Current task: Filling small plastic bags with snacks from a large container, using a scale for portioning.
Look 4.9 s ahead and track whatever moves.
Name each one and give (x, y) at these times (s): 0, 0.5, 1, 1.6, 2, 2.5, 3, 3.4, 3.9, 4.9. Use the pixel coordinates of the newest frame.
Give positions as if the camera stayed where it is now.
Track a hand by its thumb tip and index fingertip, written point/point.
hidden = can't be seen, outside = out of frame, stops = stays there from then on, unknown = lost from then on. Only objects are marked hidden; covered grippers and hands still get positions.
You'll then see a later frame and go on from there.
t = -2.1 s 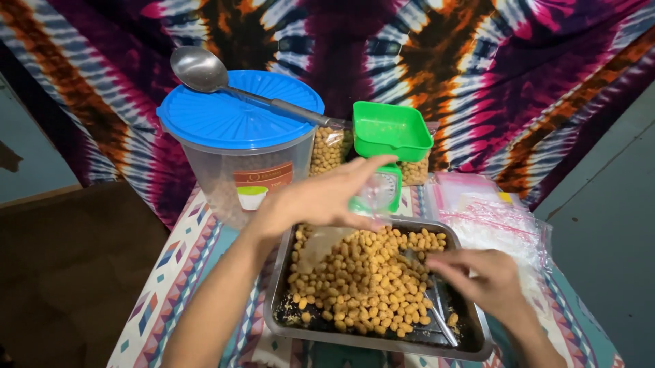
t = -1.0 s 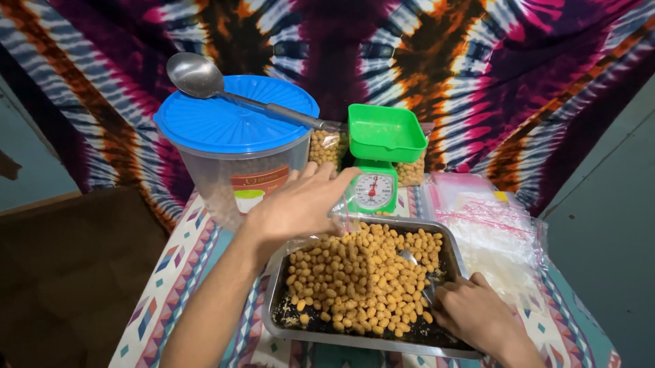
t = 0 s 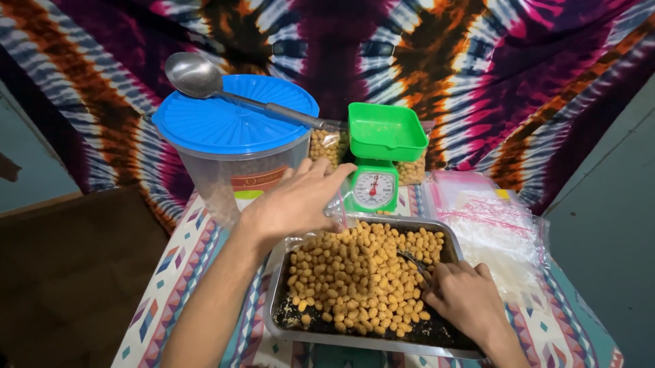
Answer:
small clear zip bag: (319, 233) (307, 224) (302, 230) (296, 229) (297, 229) (294, 228) (292, 228) (286, 228) (254, 290) (279, 284)
small metal spoon: (420, 266) (434, 271) (377, 324) (370, 329) (393, 298) (420, 289) (359, 292) (387, 286) (392, 306) (446, 287)
metal tray of snacks: (372, 284) (372, 284) (372, 284) (372, 284) (372, 284) (372, 284) (372, 284) (372, 284) (376, 281) (393, 260)
left hand: (340, 233)/(354, 166) (336, 227)/(347, 158) (333, 223)/(343, 154) (334, 222)/(343, 154) (333, 225)/(341, 153) (331, 226)/(340, 153) (331, 223)/(337, 152) (323, 227)/(334, 161) (291, 289)/(314, 240) (325, 261)/(323, 214)
right hand: (427, 293)/(439, 284) (451, 285)/(448, 280) (401, 332)/(402, 327) (379, 332)/(367, 325) (408, 305)/(394, 296) (440, 300)/(426, 292) (368, 298)/(352, 289) (410, 305)/(395, 294) (427, 342)/(408, 325) (473, 288)/(458, 290)

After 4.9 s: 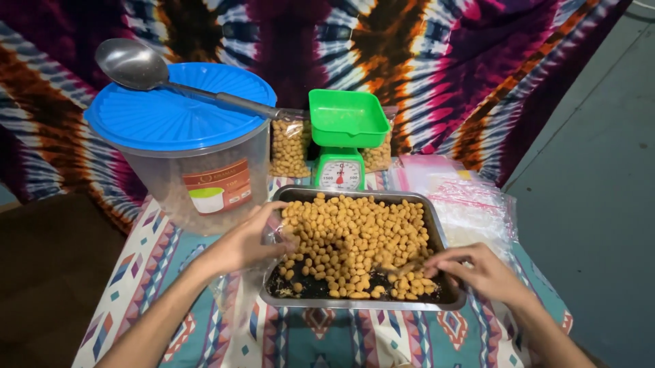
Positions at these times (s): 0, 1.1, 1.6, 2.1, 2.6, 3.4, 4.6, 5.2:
small clear zip bag: (246, 281) (245, 273) (312, 250) (375, 194) (362, 208) (358, 195) (365, 217) (357, 207)
left hand: (292, 253)/(288, 205) (291, 249)/(278, 188) (360, 236)/(367, 177) (379, 237)/(385, 186) (362, 197)/(358, 184) (332, 205)/(328, 205) (336, 205)/(341, 221) (334, 212)/(344, 207)
right hand: (438, 267)/(424, 269) (447, 267)/(432, 261) (416, 246)/(405, 199) (371, 214)/(374, 199) (375, 224)/(370, 217) (382, 212)/(378, 218) (400, 209)/(394, 209) (385, 220)/(384, 213)

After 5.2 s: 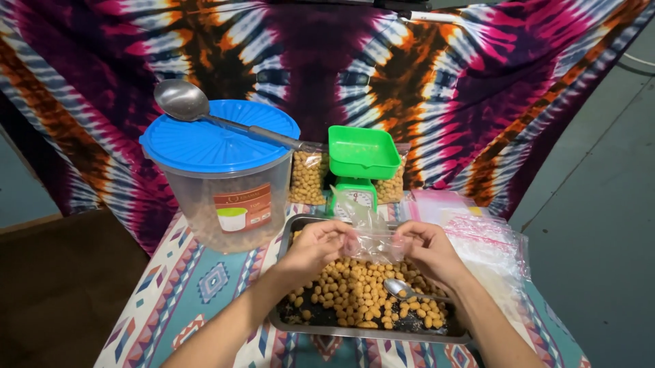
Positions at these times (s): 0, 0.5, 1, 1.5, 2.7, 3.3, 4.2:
small clear zip bag: (368, 233) (366, 239) (372, 245) (366, 237) (376, 253) (386, 250) (375, 259)
left hand: (347, 235)/(356, 232) (345, 235)/(353, 239) (352, 239)/(358, 246) (348, 228)/(353, 233) (347, 243)/(356, 251) (358, 248)/(367, 215) (366, 257)/(360, 263)
right hand: (394, 246)/(394, 240) (391, 254)/(387, 239) (393, 259)/(395, 255) (390, 254)/(386, 240) (402, 267)/(402, 258) (414, 241)/(403, 229) (396, 229)/(399, 226)

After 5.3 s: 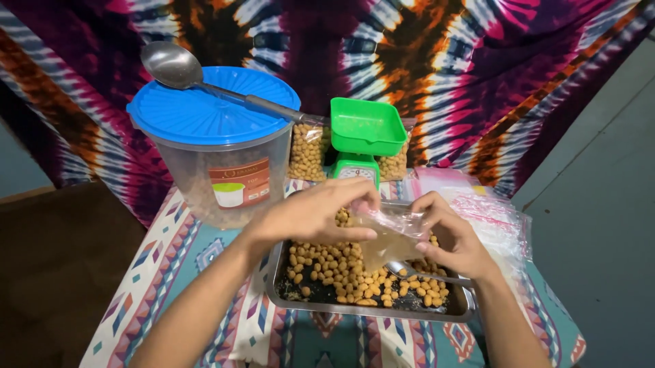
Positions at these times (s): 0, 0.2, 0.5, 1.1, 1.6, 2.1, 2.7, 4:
small clear zip bag: (389, 235) (385, 237) (378, 234) (385, 241) (389, 230) (384, 222) (363, 280) (384, 252)
left hand: (373, 235)/(370, 214) (367, 213)/(368, 203) (371, 231)/(362, 209) (385, 198)/(384, 201) (394, 218)/(379, 213) (389, 207)/(383, 208) (385, 243)/(367, 240) (383, 208)/(371, 208)
right hand: (415, 243)/(420, 238) (413, 231)/(423, 201) (398, 235)/(404, 192) (399, 240)/(412, 243) (397, 235)/(395, 237) (393, 241)/(408, 250) (414, 254)/(414, 257) (413, 227)/(424, 224)

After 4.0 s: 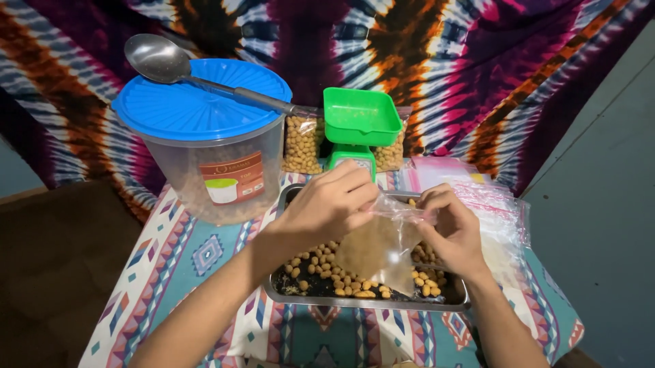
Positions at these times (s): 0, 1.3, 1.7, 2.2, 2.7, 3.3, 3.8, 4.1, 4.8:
small clear zip bag: (381, 245) (371, 233) (368, 230) (403, 225) (396, 221) (375, 238) (399, 238) (413, 241) (391, 279)
left hand: (379, 201)/(366, 201) (361, 185)/(365, 178) (358, 181)/(387, 179) (366, 208)/(379, 206) (384, 220)/(387, 207) (371, 192)/(383, 188) (377, 190)/(382, 180) (393, 225)/(404, 202) (391, 236)/(377, 239)
right hand: (410, 219)/(422, 216) (399, 247)/(407, 240) (423, 207)/(400, 199) (432, 211)/(435, 194) (420, 216)/(416, 221) (409, 257)/(420, 248) (424, 266)/(437, 254) (453, 231)/(456, 228) (464, 246)/(454, 252)

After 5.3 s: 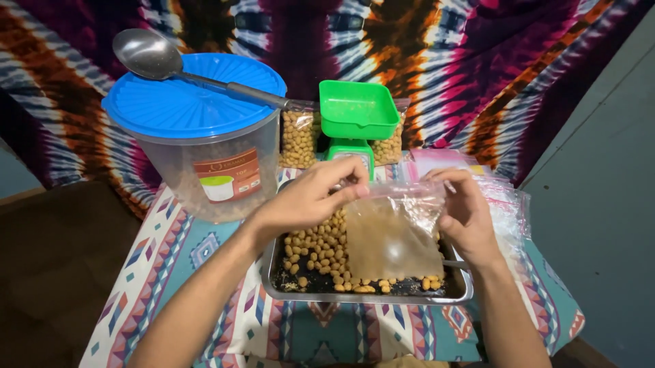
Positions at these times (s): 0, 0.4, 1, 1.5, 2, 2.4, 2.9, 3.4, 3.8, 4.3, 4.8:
small clear zip bag: (394, 231) (388, 220) (409, 253) (389, 268) (389, 265) (393, 274) (384, 286) (381, 278) (384, 268) (382, 265) (391, 220)
left hand: (369, 192)/(361, 195) (396, 213)/(386, 204) (394, 219)/(393, 221) (395, 237)/(400, 228) (389, 226)/(384, 228) (392, 225)/(382, 233) (387, 231)/(379, 240) (386, 225)/(376, 233) (383, 212)/(380, 220) (383, 205)/(382, 214) (384, 237)/(385, 242)
right hand: (433, 216)/(434, 183) (395, 217)/(395, 207) (400, 215)/(400, 210) (400, 227)/(403, 216) (403, 219)/(401, 220) (402, 217)/(406, 215) (394, 234)/(399, 227) (399, 237)/(410, 225) (403, 226)/(408, 223) (403, 210)/(406, 212) (399, 230)/(399, 199)

